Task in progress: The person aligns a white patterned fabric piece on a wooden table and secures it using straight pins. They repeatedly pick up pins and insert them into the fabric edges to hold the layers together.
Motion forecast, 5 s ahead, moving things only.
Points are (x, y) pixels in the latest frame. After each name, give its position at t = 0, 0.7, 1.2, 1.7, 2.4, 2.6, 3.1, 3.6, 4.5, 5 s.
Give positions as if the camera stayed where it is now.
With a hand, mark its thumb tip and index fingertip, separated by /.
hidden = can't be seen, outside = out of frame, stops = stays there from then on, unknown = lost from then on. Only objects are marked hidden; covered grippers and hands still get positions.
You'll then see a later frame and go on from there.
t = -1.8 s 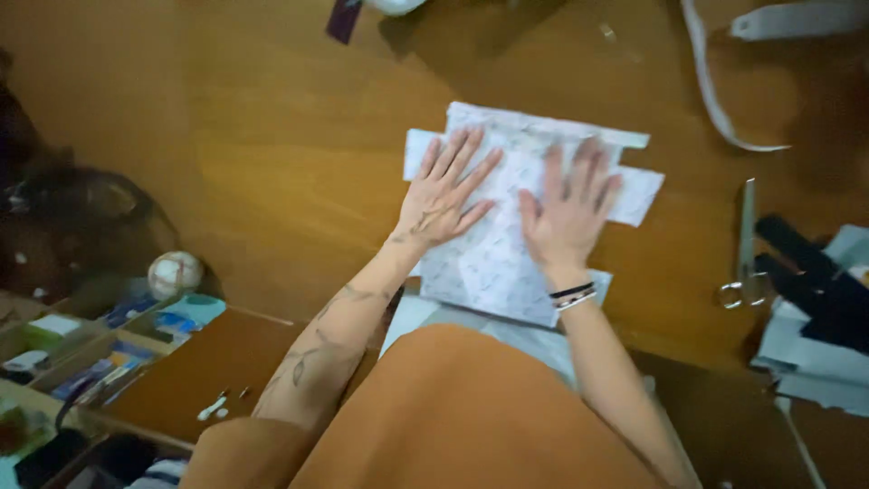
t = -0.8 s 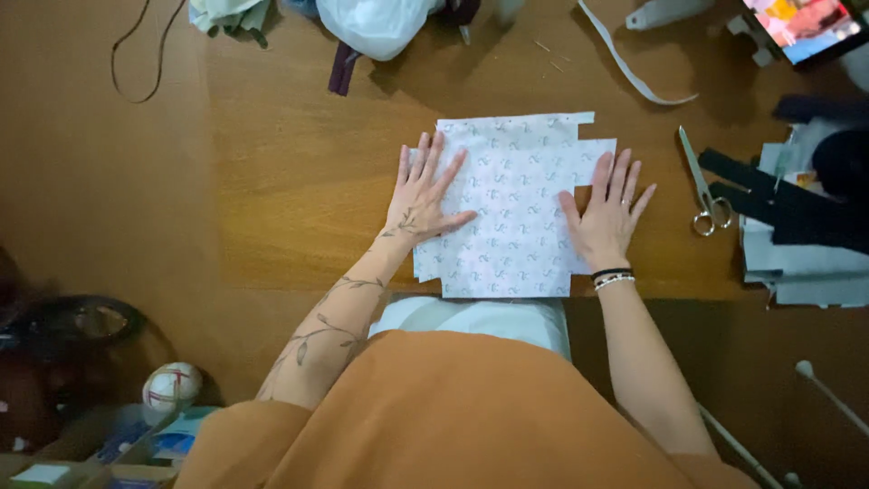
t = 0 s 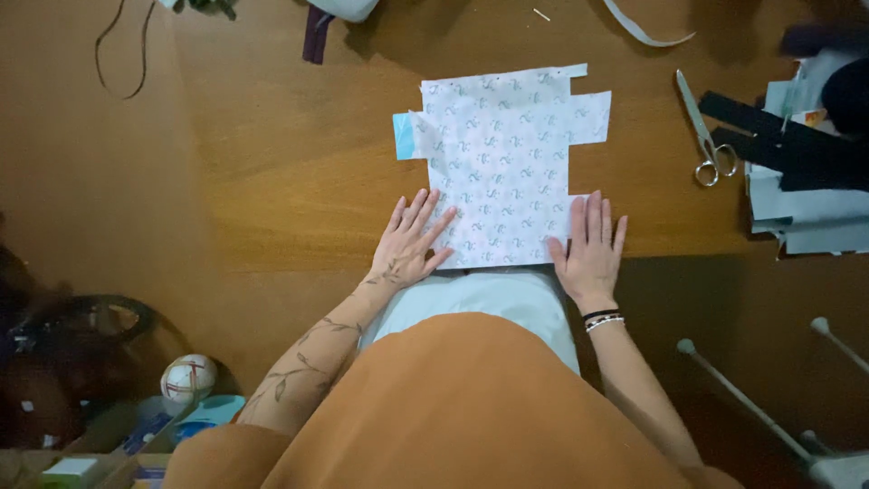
left hand: (454, 252)/(457, 210) (421, 246)/(421, 210) (419, 246)/(422, 211) (420, 246)/(421, 211) (420, 246)/(420, 210) (420, 247)/(419, 209) (451, 174)/(461, 161) (471, 164)/(470, 126) (521, 277)/(533, 257) (456, 251)/(470, 233)
right hand: (545, 239)/(574, 199) (541, 249)/(581, 202) (558, 247)/(587, 210) (558, 247)/(596, 207) (559, 246)/(599, 207) (593, 243)/(624, 210) (574, 256)/(583, 264) (542, 248)/(548, 249) (497, 120)/(487, 90) (538, 224)/(546, 195)

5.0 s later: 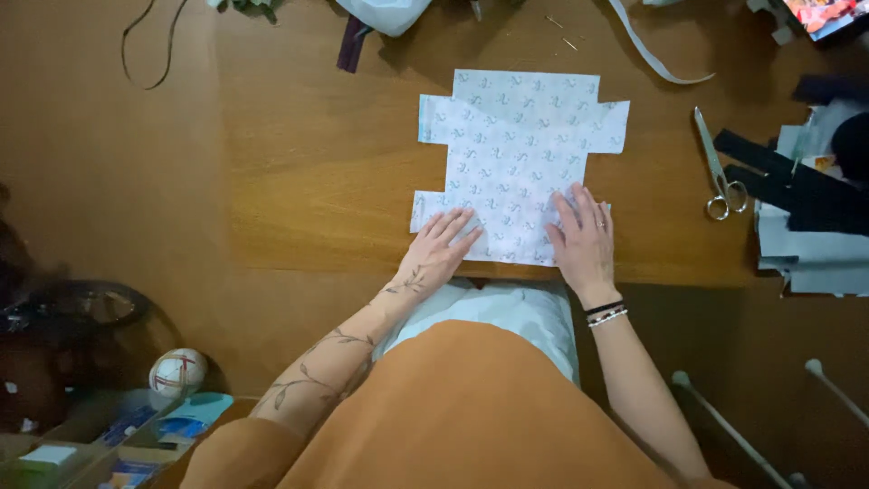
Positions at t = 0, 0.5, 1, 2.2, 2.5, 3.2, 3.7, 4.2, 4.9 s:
white patterned fabric piece with teal underlayer: (517, 167) (513, 166) (516, 164) (508, 155) (509, 153) (511, 154) (501, 152) (492, 150) (506, 154)
left hand: (463, 248)/(479, 230) (423, 250)/(414, 238) (431, 253)/(426, 249) (459, 225)/(460, 207) (462, 211)/(462, 211) (452, 213)/(462, 209) (450, 221)/(450, 216) (438, 220)/(439, 227) (460, 229)/(465, 223)
right hand: (548, 225)/(557, 196) (582, 240)/(593, 230) (531, 252)/(534, 247) (476, 223)/(476, 218) (476, 218)/(477, 215) (476, 219)/(477, 214) (475, 222)/(464, 217) (477, 220)/(464, 221) (500, 222)/(506, 188)

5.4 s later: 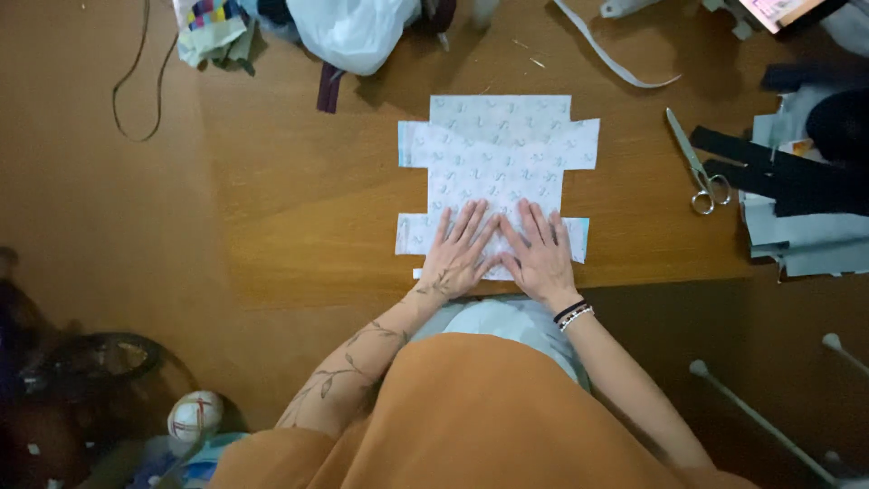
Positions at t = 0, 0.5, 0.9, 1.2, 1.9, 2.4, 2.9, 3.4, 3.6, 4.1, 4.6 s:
white patterned fabric piece with teal underlayer: (497, 187) (497, 187) (497, 187) (497, 187) (497, 187) (497, 187) (497, 187) (497, 187) (497, 187) (503, 192) (500, 206)
long white tape strip: (603, 54) (603, 54) (585, 40) outside (579, 54) (621, 128) (552, 157) (517, 130) (501, 116) (459, 105) (456, 130)
left hand: (501, 256)/(499, 215) (490, 259)/(491, 215) (506, 257)/(502, 216) (540, 170)/(532, 143) (623, 104)/(614, 87) (565, 127)/(583, 132) (501, 153)/(502, 151) (474, 142)/(458, 114) (474, 145)/(457, 126) (455, 130)/(428, 116) (476, 160)/(458, 159)
right hand: (495, 253)/(499, 218) (514, 205)/(527, 178) (597, 75)/(615, 58) (619, 37)/(615, 35) (614, 124)/(621, 92) (634, 128)/(631, 117) (603, 163)/(598, 150) (569, 129)/(566, 128) (553, 110)/(549, 109) (470, 111)/(462, 110) (476, 116)/(471, 111)

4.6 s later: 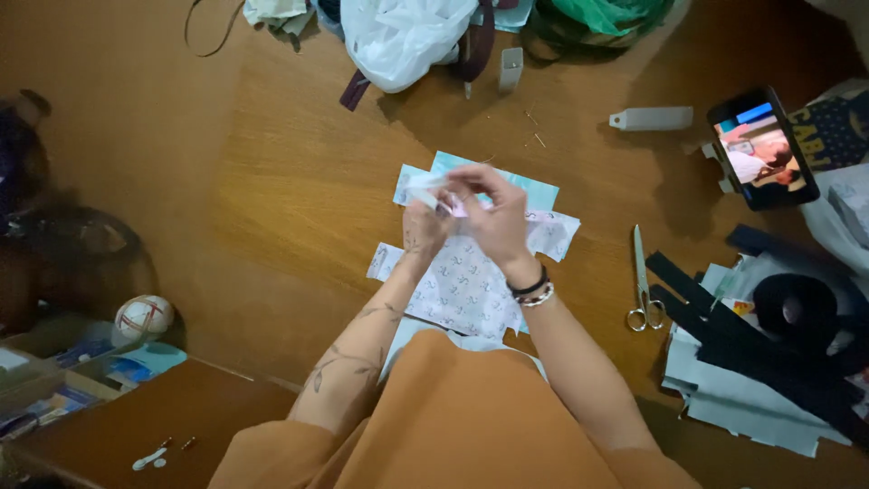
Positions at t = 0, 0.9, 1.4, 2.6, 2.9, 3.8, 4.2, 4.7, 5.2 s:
white patterned fabric piece with teal underlayer: (470, 258) (469, 252) (469, 240) (478, 212) stops
long white tape strip: (432, 187) (488, 178) (488, 171) (489, 167) (491, 167) (429, 146) stops
straight pin: (540, 141) (540, 141) (540, 141) (540, 141) (540, 141) (540, 141) (540, 141) (540, 141) (555, 156)
left hand: (465, 209)/(450, 203) (454, 220)/(448, 205) (510, 219)/(503, 184) (512, 228)/(509, 172) (513, 230)/(509, 172) (476, 186)/(488, 176) (477, 174)/(489, 164) (524, 200)/(536, 182) (534, 220)/(537, 185)
right hand: (452, 181)/(448, 177) (537, 195)/(544, 192) (535, 186)/(542, 184) (555, 193)/(557, 185) (554, 192)/(554, 183) (550, 194)/(551, 191) (533, 191)/(532, 183) (551, 190)/(552, 183) (543, 127)/(547, 118)

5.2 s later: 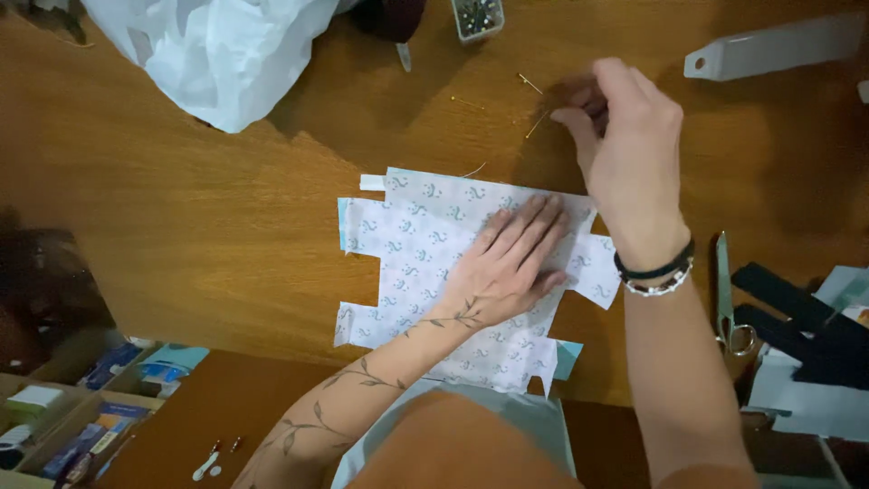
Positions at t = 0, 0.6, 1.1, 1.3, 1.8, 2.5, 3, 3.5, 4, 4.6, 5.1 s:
straight pin: (591, 141) (629, 183) (599, 211) (594, 208) (589, 206) (580, 202) (566, 205) hidden hidden hidden hidden
left hand: (566, 273)/(564, 216) (571, 273)/(568, 209) (567, 265)/(570, 204) (568, 262)/(571, 204) (567, 259)/(571, 204) (560, 265)/(548, 236) (557, 265)/(539, 245) (553, 258)/(540, 236) (498, 259)/(496, 216) stops
right hand: (565, 112)/(574, 100) (643, 181)/(636, 180) (618, 209)/(608, 210) (606, 211)/(600, 209) (601, 215)/(594, 208) (596, 210)/(584, 204) (574, 209)/(573, 200) (567, 220)/(561, 214) (544, 223)/(529, 219) (541, 227)/(505, 209) (513, 215)/(518, 184)

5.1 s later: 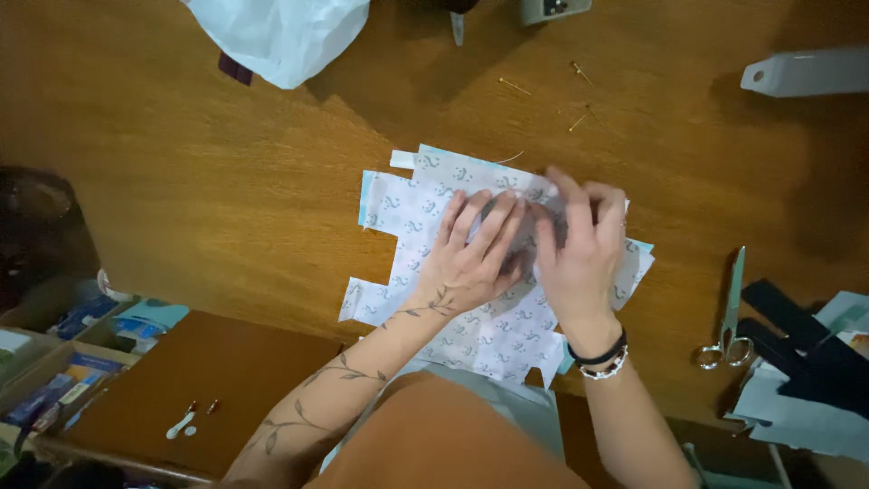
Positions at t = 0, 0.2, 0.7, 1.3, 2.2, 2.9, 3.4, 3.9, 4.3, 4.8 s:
right hand: (543, 208)/(554, 177) (541, 201)/(549, 177) (543, 200)/(548, 169) (557, 199)/(536, 198) (549, 203)/(537, 192) (537, 207)/(529, 199) (523, 205)/(524, 194) (537, 204)/(533, 197) (537, 202)/(535, 195) (535, 206)/(530, 183)

